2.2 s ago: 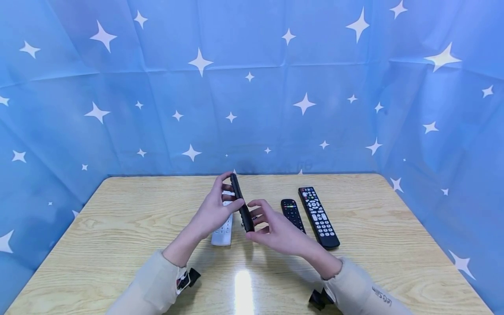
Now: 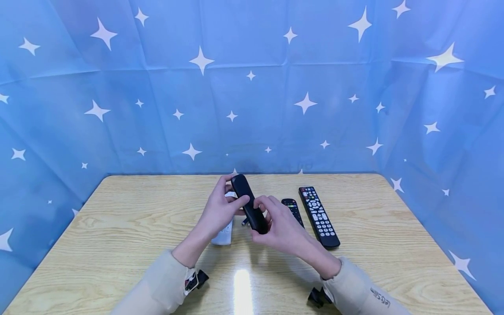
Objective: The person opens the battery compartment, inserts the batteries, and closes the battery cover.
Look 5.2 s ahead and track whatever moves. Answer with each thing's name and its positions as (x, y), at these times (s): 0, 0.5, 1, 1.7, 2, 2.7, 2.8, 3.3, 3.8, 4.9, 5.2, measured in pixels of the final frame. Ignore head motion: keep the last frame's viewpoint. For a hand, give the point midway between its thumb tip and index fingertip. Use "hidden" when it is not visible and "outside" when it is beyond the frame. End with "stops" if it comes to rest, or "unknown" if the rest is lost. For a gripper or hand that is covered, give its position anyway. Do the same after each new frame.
slim black remote control: (250, 204) (248, 202) (246, 204) (243, 203) (246, 204) (236, 199) (235, 200) (230, 198) stops
black battery cover: (258, 220) (260, 218) (259, 215) (256, 214) (257, 213) (262, 214) (262, 215) (264, 231) (266, 238) (271, 242) (271, 242)
left hand: (249, 185) (249, 184) (247, 185) (245, 186) (246, 187) (237, 184) (236, 185) (232, 184) stops
right hand: (259, 221) (258, 218) (260, 214) (258, 214) (259, 211) (262, 215) (262, 216) (263, 235) (267, 243) (258, 226) (259, 225)

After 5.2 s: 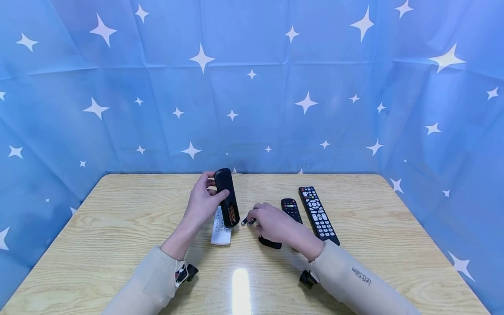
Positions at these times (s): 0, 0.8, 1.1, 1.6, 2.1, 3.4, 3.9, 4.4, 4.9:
black and silver battery: (251, 221) (260, 223) (261, 224) (262, 225) (262, 220) (256, 218) (253, 219) (251, 217) (248, 216)
right hand: (259, 225) (265, 227) (266, 228) (268, 228) (265, 222) (260, 220) (257, 220) (255, 218) (251, 217)

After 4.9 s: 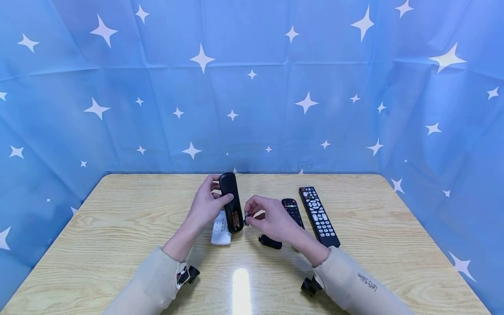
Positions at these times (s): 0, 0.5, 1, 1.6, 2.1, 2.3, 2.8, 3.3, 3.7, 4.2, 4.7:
right hand: (251, 217) (250, 216) (248, 217) (248, 217) (247, 212) (248, 212) (249, 205) stops

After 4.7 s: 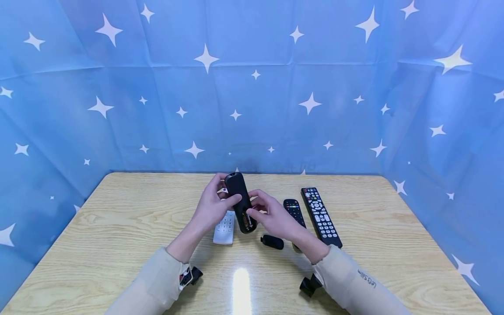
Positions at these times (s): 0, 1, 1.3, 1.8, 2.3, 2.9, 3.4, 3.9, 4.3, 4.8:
black and silver battery: (249, 220) (250, 222) (247, 222) (241, 221) stops
right hand: (252, 204) (251, 206) (250, 206) (252, 203) (255, 214) (257, 217) (259, 222) stops

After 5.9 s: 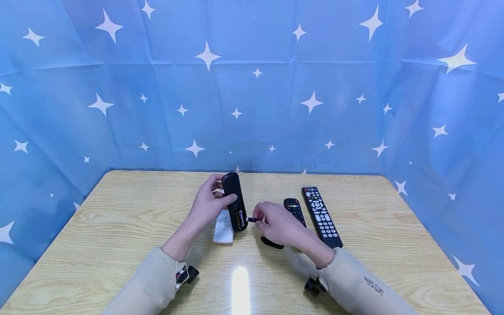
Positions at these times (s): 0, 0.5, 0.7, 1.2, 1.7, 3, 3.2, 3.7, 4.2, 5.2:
black and silver battery: (241, 219) (244, 216) (244, 215) (246, 215) (245, 214) (247, 217) (247, 217) (248, 218) stops
right hand: (261, 222) (256, 225) (255, 225) (252, 224) (251, 226) (254, 211) (253, 211) (252, 211) (252, 212) (256, 213)

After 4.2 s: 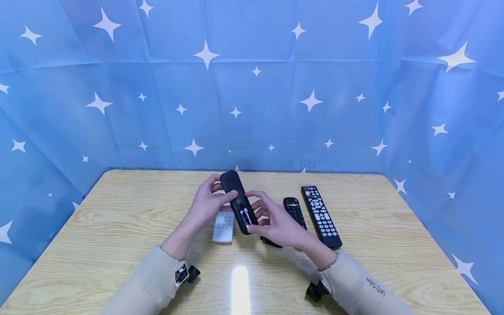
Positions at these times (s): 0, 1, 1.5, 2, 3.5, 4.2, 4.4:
black battery cover: (272, 242) (272, 242) (272, 242) (272, 242) (273, 247) (265, 233) (260, 230)
right hand: (252, 211) (255, 212) (263, 209) (271, 223) (273, 241) (270, 228) (267, 225)

